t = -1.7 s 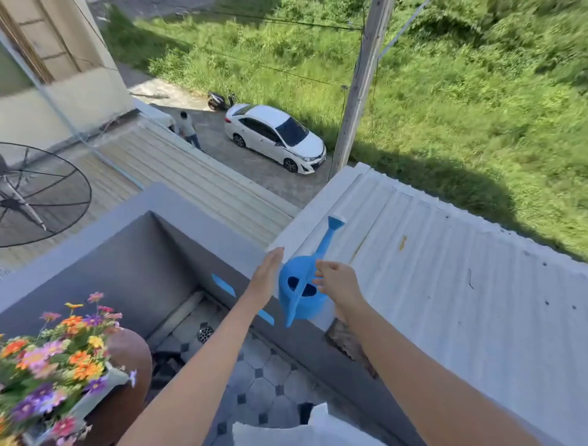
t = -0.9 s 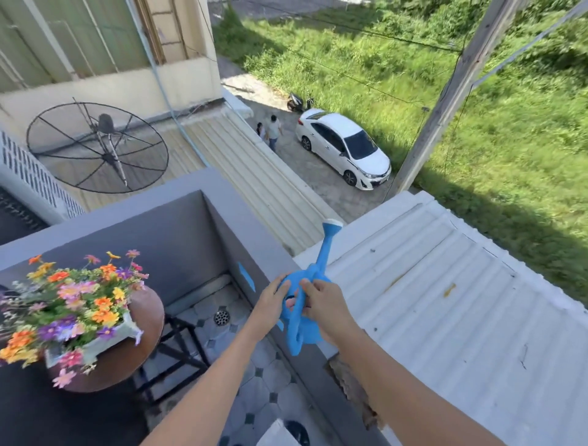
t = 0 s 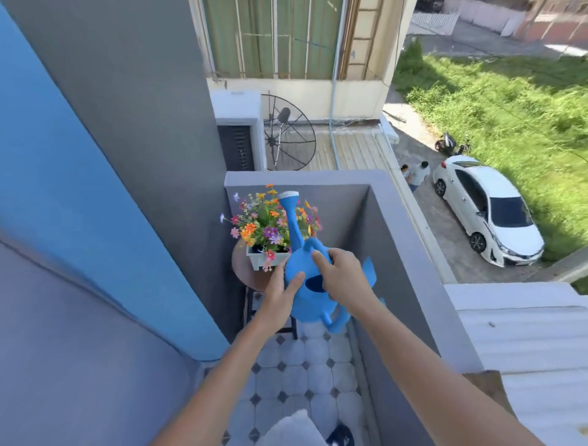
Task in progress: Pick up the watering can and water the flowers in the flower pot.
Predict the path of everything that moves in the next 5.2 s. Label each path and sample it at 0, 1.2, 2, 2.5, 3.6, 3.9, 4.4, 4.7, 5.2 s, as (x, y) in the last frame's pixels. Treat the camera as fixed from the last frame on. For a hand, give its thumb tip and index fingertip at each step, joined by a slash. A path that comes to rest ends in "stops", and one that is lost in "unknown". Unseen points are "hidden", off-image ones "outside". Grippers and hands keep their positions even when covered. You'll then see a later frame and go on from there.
blue watering can: (314, 285) (290, 261) (323, 252) (337, 253) (309, 273) (327, 274) (356, 271) (364, 267) (351, 245)
left hand: (304, 270)/(301, 256) (273, 239)/(273, 232) (310, 227)/(315, 223) (323, 231)/(327, 227) (290, 253)/(293, 252) (309, 252)/(314, 251) (337, 248)/(339, 246) (346, 246)/(346, 247) (333, 226)/(336, 224)
right hand: (315, 252)/(327, 269) (299, 223)/(288, 214) (339, 217)/(325, 206) (343, 219)/(334, 203) (290, 228)/(301, 233) (309, 227)/(321, 235) (344, 223)/(351, 233) (349, 223)/(358, 233) (339, 202)/(348, 209)

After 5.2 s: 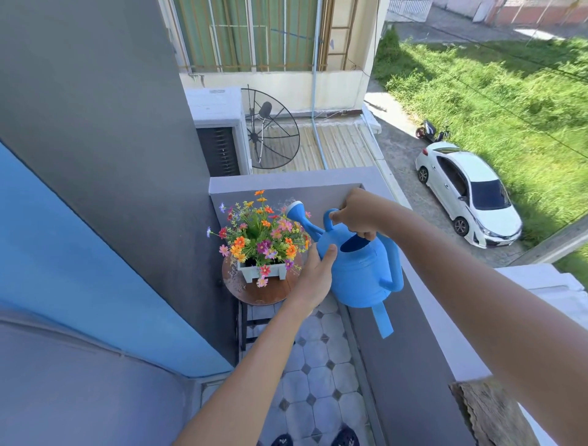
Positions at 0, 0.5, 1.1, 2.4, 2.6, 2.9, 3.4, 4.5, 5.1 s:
blue watering can: (358, 265) (328, 259) (346, 290) (453, 311) (480, 324) (490, 330) (476, 325) stops
left hand: (336, 243)/(338, 238) (306, 237)/(311, 233) (323, 268)/(325, 264) (453, 288)/(452, 285) (480, 298)/(475, 299) (486, 302)/(496, 306) (474, 295)/(479, 296) (549, 292)/(548, 288) (483, 408)/(475, 385)
right hand: (340, 215)/(351, 224) (311, 210)/(318, 214) (324, 240)/(336, 251) (487, 293)/(475, 296) (512, 306)/(502, 308) (523, 313)/(512, 313) (506, 312)/(498, 310) (563, 363)/(552, 361) (508, 424)/(537, 416)

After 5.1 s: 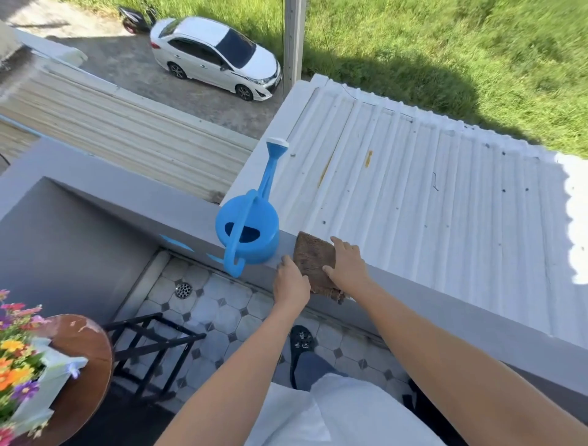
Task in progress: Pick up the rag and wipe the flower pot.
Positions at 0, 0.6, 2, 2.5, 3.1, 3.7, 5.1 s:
white flower pot with colorful flowers: (24, 375) (24, 375) outside outside outside outside outside
brown rag: (317, 262) (229, 318) (103, 326) (72, 325) outside (12, 317) outside
left hand: (306, 275)/(292, 263) (196, 325)/(204, 319) (61, 370)/(50, 362) (21, 393)/(10, 389) outside outside outside
right hand: (324, 265)/(333, 238) (228, 331)/(226, 301) (87, 323)/(94, 328) (57, 324)/(54, 326) outside outside outside

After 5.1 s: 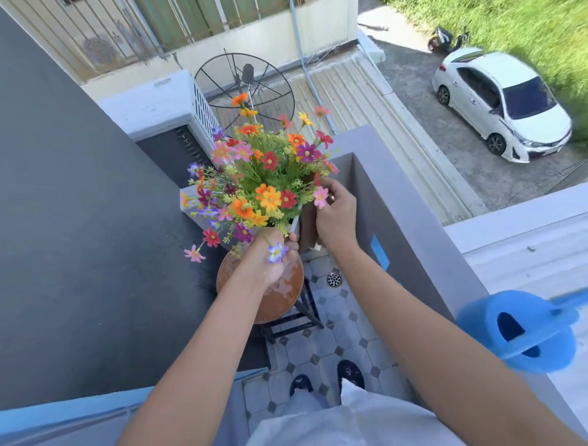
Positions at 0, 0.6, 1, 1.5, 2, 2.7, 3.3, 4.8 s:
white flower pot with colorful flowers: (264, 191) (273, 193) (260, 174) (256, 185) (264, 183) (275, 167) (256, 169) (267, 172)
brown rag: (310, 219) (332, 211) (305, 220) (304, 218) (339, 204) (327, 209) (304, 225) (337, 187)
left hand: (278, 247)/(284, 233) (287, 244)/(293, 236) (279, 225)/(280, 219) (265, 241)/(270, 231) (250, 228)/(243, 234) (234, 208)/(255, 219) (285, 204)/(292, 220) (272, 211)/(270, 216)
right hand: (319, 195)/(310, 190) (337, 178)/(336, 183) (299, 216)/(299, 215) (306, 194)/(304, 195) (327, 163)/(326, 171) (318, 175)/(327, 172) (296, 201)/(311, 206) (339, 167)/(332, 161)

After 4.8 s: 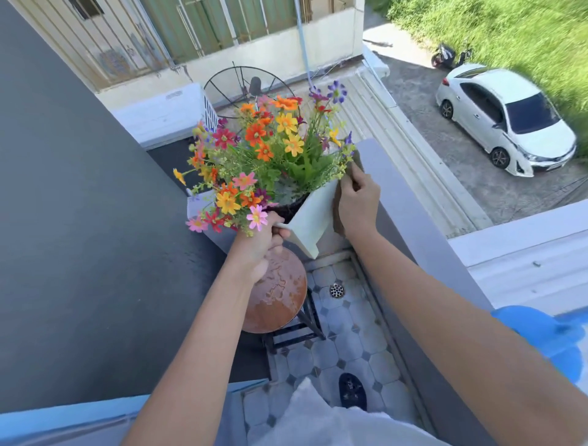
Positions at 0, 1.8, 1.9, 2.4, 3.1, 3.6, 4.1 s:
white flower pot with colorful flowers: (276, 182) (296, 188) (297, 188) (293, 186) (276, 179) (277, 176) (266, 173)
brown rag: (344, 198) (360, 231) (360, 230) (348, 234) (316, 230) (347, 185) (316, 237)
left hand: (280, 220)/(278, 225) (263, 219)/(260, 232) (260, 219)/(257, 229) (248, 211)/(255, 217) (293, 227)/(306, 228) (288, 229)/(302, 229) (274, 224)/(278, 224)
right hand: (346, 178)/(339, 172) (354, 180)/(351, 177) (348, 188)/(347, 189) (346, 192)/(360, 190) (312, 202)/(312, 205) (357, 145)/(344, 163) (315, 228)/(316, 210)

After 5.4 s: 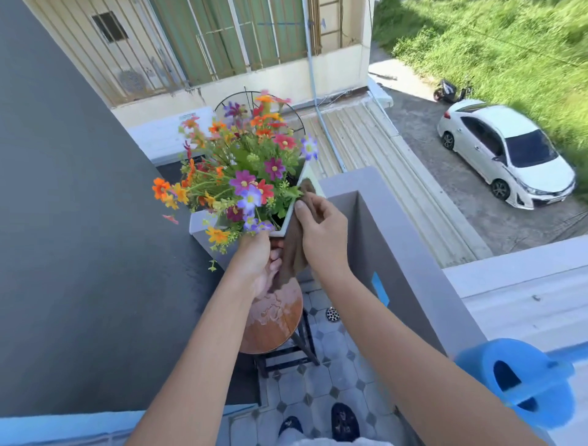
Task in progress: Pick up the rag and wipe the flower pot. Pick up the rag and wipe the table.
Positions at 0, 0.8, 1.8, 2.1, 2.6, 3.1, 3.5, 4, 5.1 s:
white flower pot with colorful flowers: (253, 184) (268, 174) (278, 186) (284, 188) (259, 215) (212, 201) (187, 196) (193, 214) (193, 223)
brown rag: (296, 237) (314, 219) (348, 221) (356, 236) (326, 248) (246, 264) (250, 290) (236, 324) (240, 333)
left hand: (269, 235)/(276, 235) (272, 235)/(279, 232) (256, 234)/(257, 240) (242, 235)/(241, 244) (222, 257)/(220, 263) (201, 243)/(200, 247) (181, 237)/(182, 238) (181, 241)/(181, 240) (177, 239)/(174, 237)
right hand: (301, 203)/(299, 201) (319, 197)/(320, 189) (347, 181)/(346, 191) (340, 198)/(334, 211) (316, 212)/(308, 206) (247, 250)/(246, 239) (246, 276)/(245, 268) (244, 347)/(231, 340) (241, 349)/(232, 346)

